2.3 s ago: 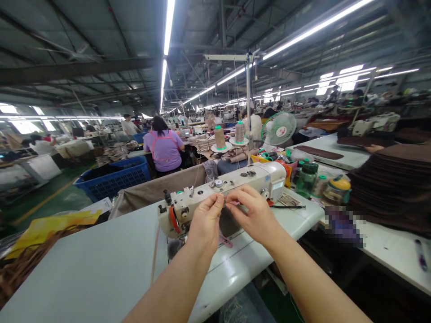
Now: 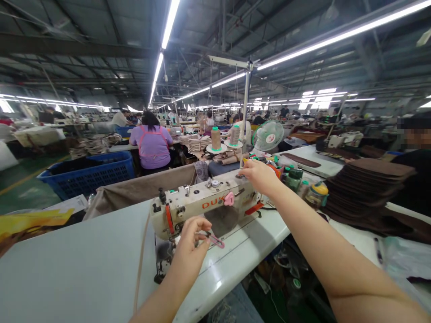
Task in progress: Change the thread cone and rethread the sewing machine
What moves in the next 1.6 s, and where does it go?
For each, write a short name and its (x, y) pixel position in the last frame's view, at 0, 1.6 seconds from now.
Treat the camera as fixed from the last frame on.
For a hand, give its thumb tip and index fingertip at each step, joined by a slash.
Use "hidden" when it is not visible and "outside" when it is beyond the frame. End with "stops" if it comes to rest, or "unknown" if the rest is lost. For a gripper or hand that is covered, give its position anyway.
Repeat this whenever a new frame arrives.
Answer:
thin beige sewing thread: (240, 170) (244, 213)
left hand: (208, 237)/(209, 230) (218, 295)/(215, 302)
right hand: (246, 173)/(240, 176) (248, 214)/(246, 215)

